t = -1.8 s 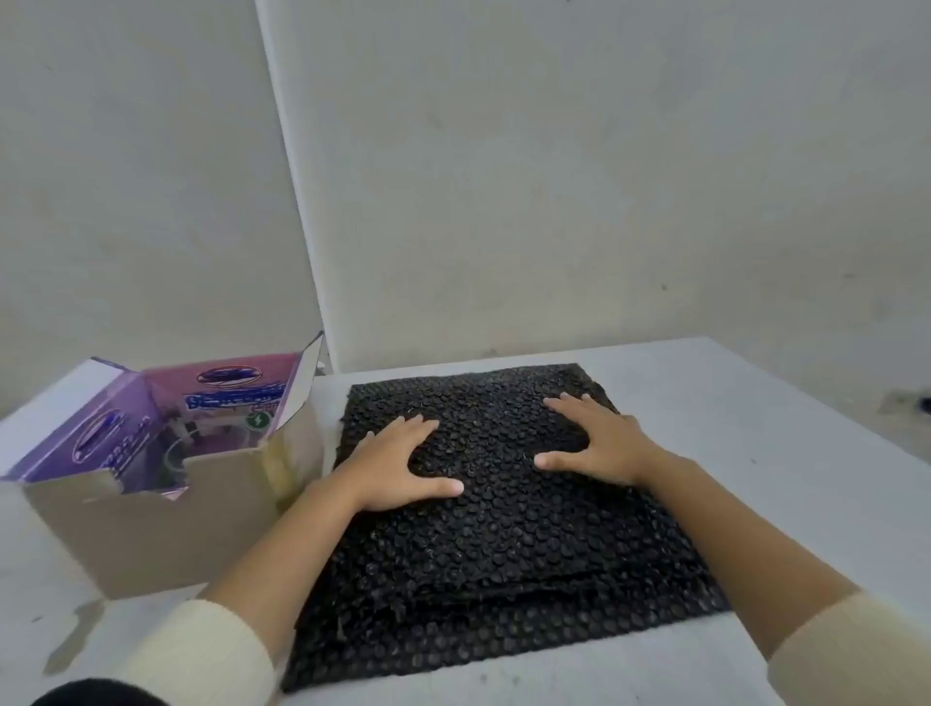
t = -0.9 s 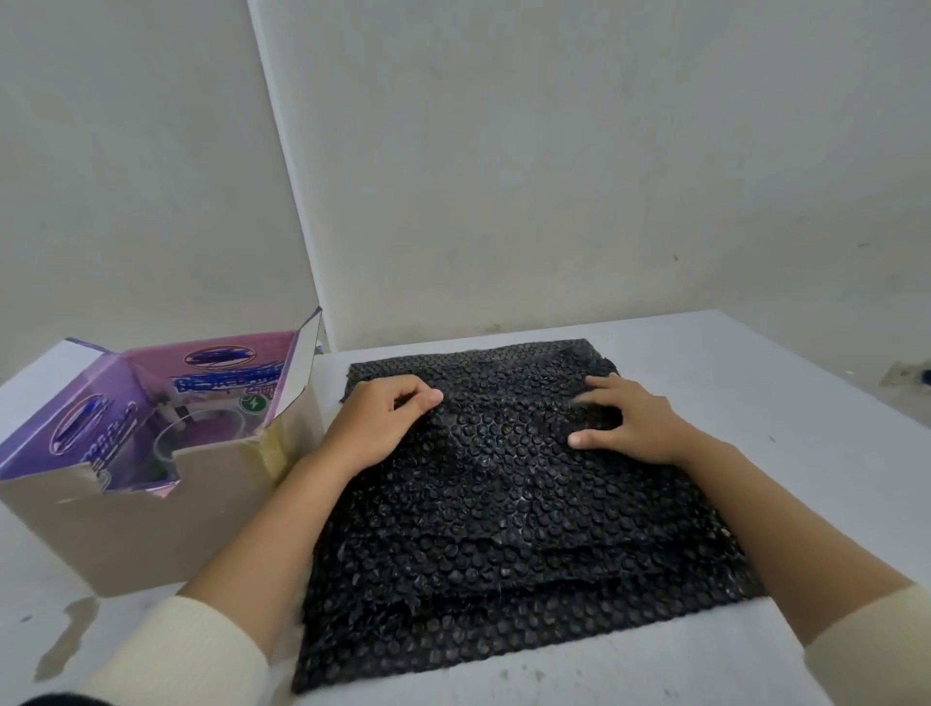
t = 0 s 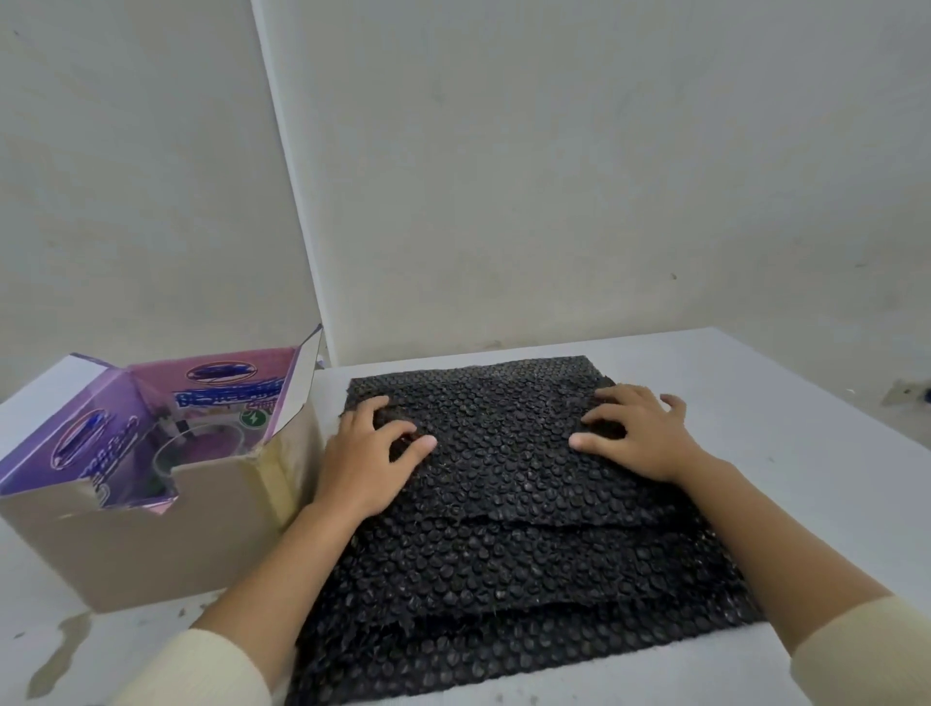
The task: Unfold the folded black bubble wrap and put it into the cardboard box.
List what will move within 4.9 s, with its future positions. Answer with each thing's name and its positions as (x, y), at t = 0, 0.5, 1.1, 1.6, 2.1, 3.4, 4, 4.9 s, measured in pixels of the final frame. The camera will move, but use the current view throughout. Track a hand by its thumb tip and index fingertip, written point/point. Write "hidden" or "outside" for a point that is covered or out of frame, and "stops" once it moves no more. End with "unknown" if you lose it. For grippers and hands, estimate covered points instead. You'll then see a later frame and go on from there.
black bubble wrap sheet: (506, 459) (510, 448) (461, 287) (144, 298) (163, 377) (137, 407) (106, 450) (123, 451)
left hand: (434, 436)/(417, 429) (452, 452)/(431, 429) (372, 279)/(371, 192) (51, 329)/(73, 266) (72, 420)/(149, 359) (116, 385)/(158, 363) (124, 391)/(127, 356) (118, 402)/(118, 357)
right hand: (568, 440)/(579, 425) (582, 446)/(587, 430) (568, 297)/(581, 260) (243, 278)/(248, 253) (256, 397)/(246, 341) (223, 373)/(186, 383) (148, 405)/(164, 439) (266, 438)/(281, 444)

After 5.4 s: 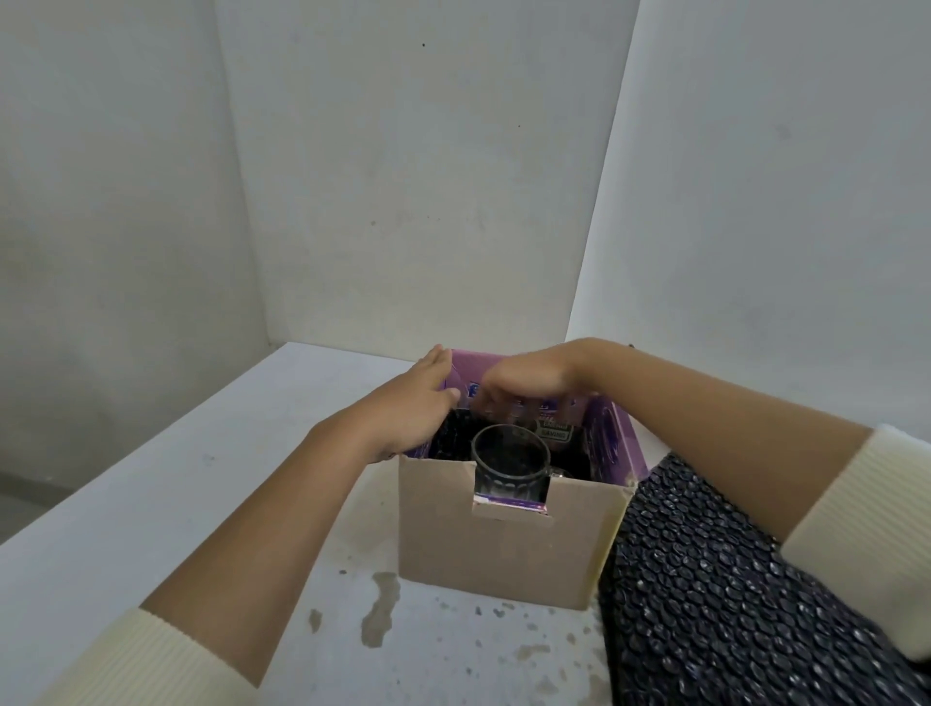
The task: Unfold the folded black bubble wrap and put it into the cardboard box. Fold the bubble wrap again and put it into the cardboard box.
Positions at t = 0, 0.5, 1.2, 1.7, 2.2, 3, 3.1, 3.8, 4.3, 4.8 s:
black bubble wrap sheet: (458, 435) (456, 438) (509, 453) stops
black bubble wrap sheet: (735, 575) (735, 575) (735, 575) (735, 575) (735, 575) (798, 574) (784, 575) (802, 552) (920, 426) (543, 314)
left hand: (457, 386)/(452, 341) (456, 386)/(451, 340) (470, 385)/(458, 339) (702, 364)/(691, 303) (726, 554)/(705, 506) (749, 476)/(722, 465) (736, 494)/(719, 484) (795, 546)/(739, 499) (905, 409)/(917, 283) (471, 299)/(503, 212)
right hand: (485, 406)/(477, 425) (475, 406)/(467, 423) (568, 379)/(551, 351) (783, 436)/(756, 418) (922, 609)/(902, 558) outside outside (920, 586)/(912, 560) outside (637, 301)/(670, 260)

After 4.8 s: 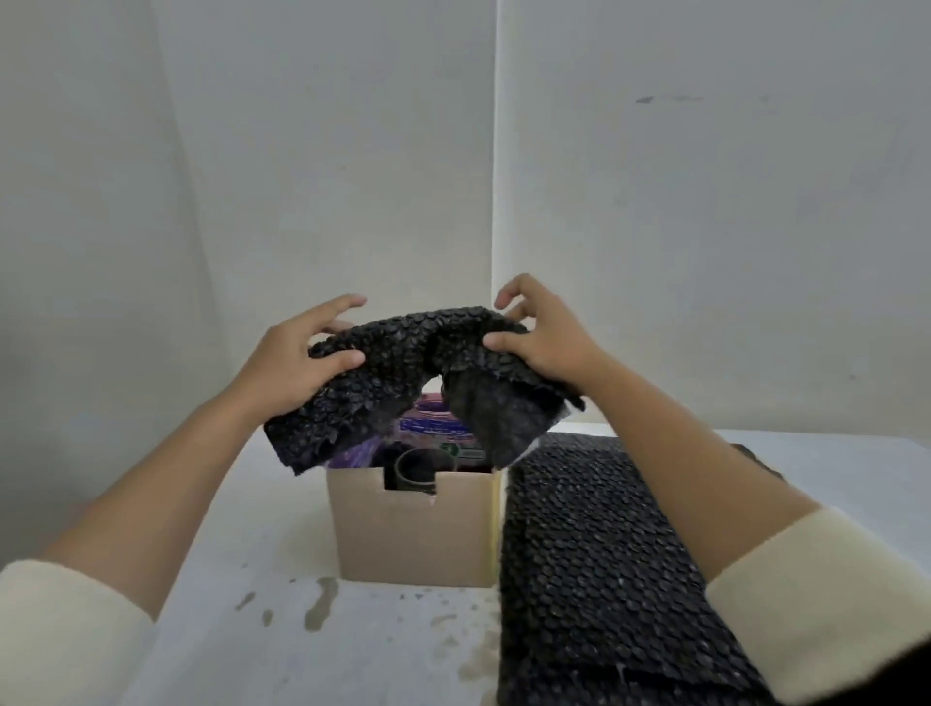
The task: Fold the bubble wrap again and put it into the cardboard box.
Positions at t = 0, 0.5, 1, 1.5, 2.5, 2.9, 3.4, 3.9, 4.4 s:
black bubble wrap sheet: (429, 357) (425, 433) (436, 463) (447, 471) (436, 482) (424, 483) (434, 493) (486, 472) (474, 474)
left hand: (366, 351)/(374, 293) (370, 425)/(412, 384) (384, 444)/(379, 414) (359, 444)/(402, 418) (386, 430)/(378, 389) (379, 425)/(374, 389) (376, 422)/(378, 394) (393, 419)/(393, 399) (384, 419)/(380, 386)
right hand: (482, 341)/(497, 311) (491, 444)/(463, 398) (479, 456)/(443, 426) (473, 442)/(446, 427) (395, 462)/(408, 497) (409, 429)/(385, 470) (395, 455)/(387, 513) (442, 465)/(457, 492) (424, 476)/(439, 502)

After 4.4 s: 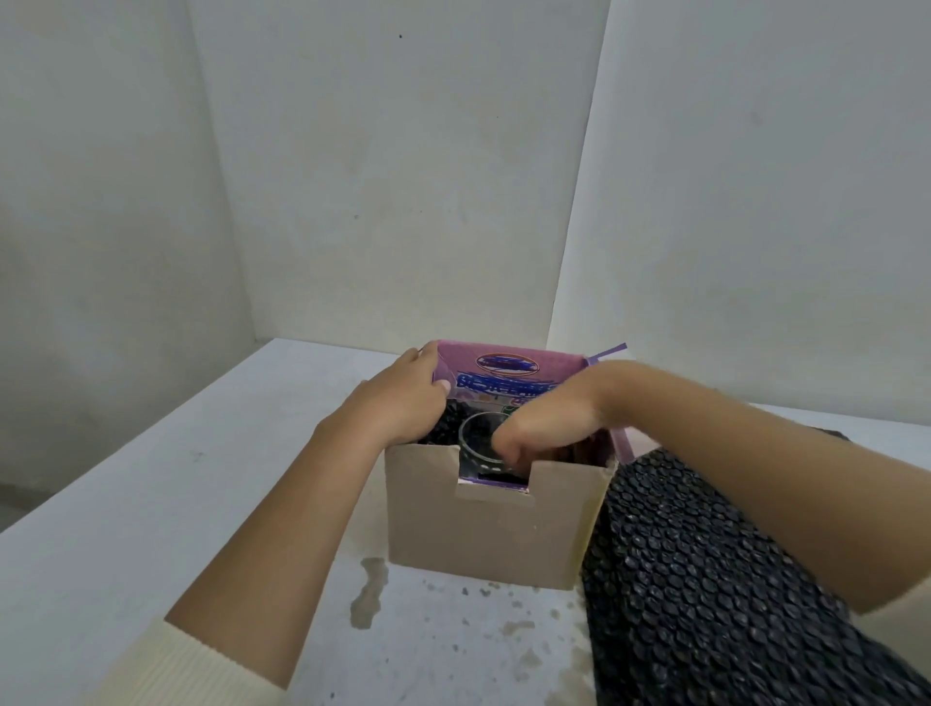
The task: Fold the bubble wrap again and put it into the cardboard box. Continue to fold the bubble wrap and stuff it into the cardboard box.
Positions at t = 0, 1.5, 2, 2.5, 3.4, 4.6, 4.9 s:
black bubble wrap sheet: (560, 454) (468, 455) (468, 455) (468, 455) (468, 455) hidden hidden
black bubble wrap sheet: (713, 568) (713, 568) (713, 568) (771, 539) (749, 556) (537, 296) (496, 376)
left hand: (446, 375)/(438, 332) (857, 457)/(862, 401) (731, 565)/(695, 501) (775, 455)/(745, 464) (765, 580)/(705, 511) (508, 327)/(515, 322) (452, 415)/(466, 337)
right hand: (502, 455)/(523, 490) (829, 497)/(811, 481) (872, 578)/(851, 525) outside (917, 618)/(884, 547) (649, 281)/(631, 257) (566, 403)/(556, 330)

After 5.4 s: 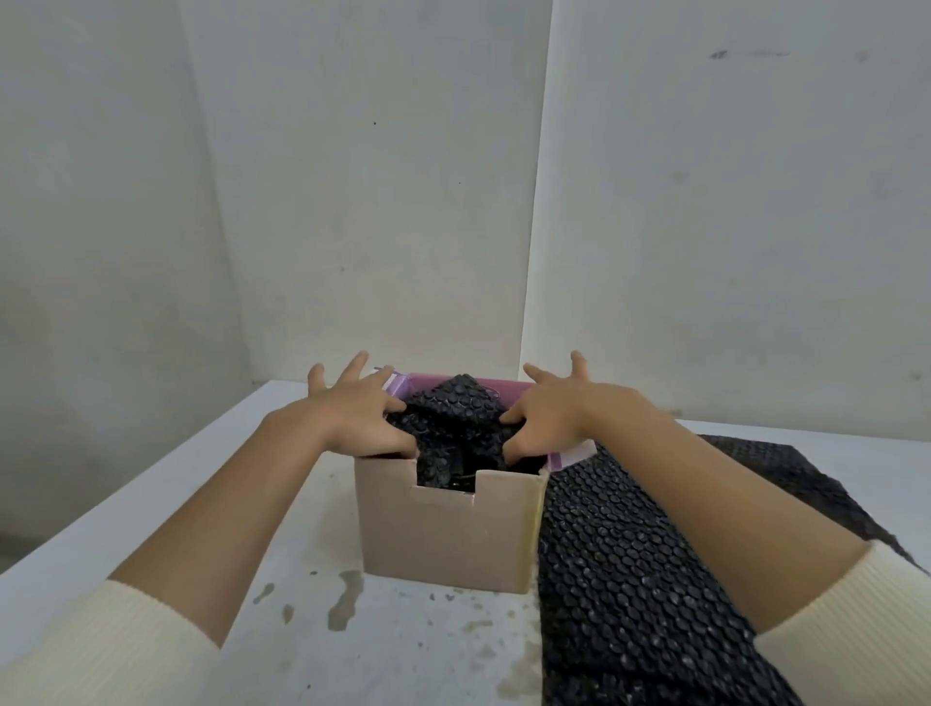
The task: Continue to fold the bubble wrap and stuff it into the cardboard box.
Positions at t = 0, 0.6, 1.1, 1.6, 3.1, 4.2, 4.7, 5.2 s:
black bubble wrap sheet: (458, 418) (450, 425) (441, 434) (414, 446) (421, 435) (388, 445) (399, 441) (541, 449)
left hand: (417, 446)/(413, 401) (390, 443)/(399, 422) (395, 414)/(412, 401) (384, 399)/(404, 360) (399, 395)/(407, 365) (400, 392)/(406, 366) (416, 396)/(418, 376) (620, 371)/(629, 338)
right hand: (504, 448)/(501, 424) (530, 430)/(515, 439) (468, 398)/(434, 402) (404, 478)/(403, 463) (505, 449)/(523, 451) (404, 476)/(414, 475) (416, 467)/(413, 456) (676, 450)/(665, 439)

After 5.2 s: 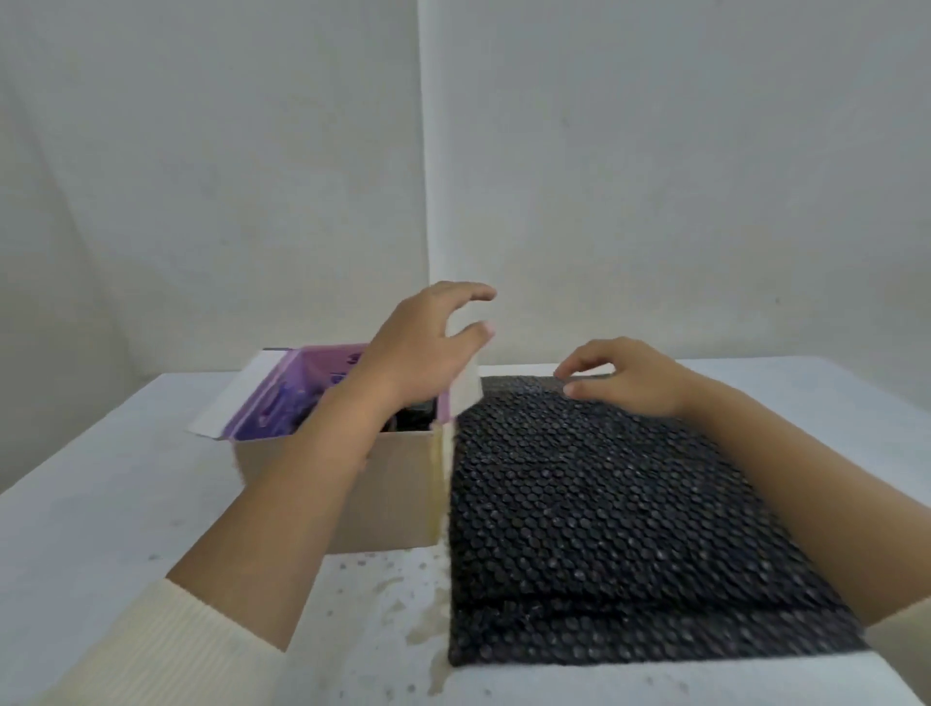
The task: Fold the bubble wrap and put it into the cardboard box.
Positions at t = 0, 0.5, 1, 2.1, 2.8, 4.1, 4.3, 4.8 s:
black bubble wrap sheet: (604, 495) (604, 495) (597, 496) (615, 428) (619, 444) (356, 233) (338, 261) (380, 390)
left hand: (492, 317)/(502, 284) (577, 493)/(552, 433) (570, 469)/(555, 462) (585, 361)/(562, 389) (600, 465)/(601, 371) (255, 211)/(242, 207) (250, 269)/(240, 263) (315, 362)/(314, 382)
right hand: (561, 388)/(551, 380) (671, 480)/(668, 433) (682, 461)/(683, 454) (722, 381)/(745, 360) (734, 471)/(708, 394) (440, 130)/(476, 98) (382, 201)/(399, 176) (415, 361)/(440, 373)

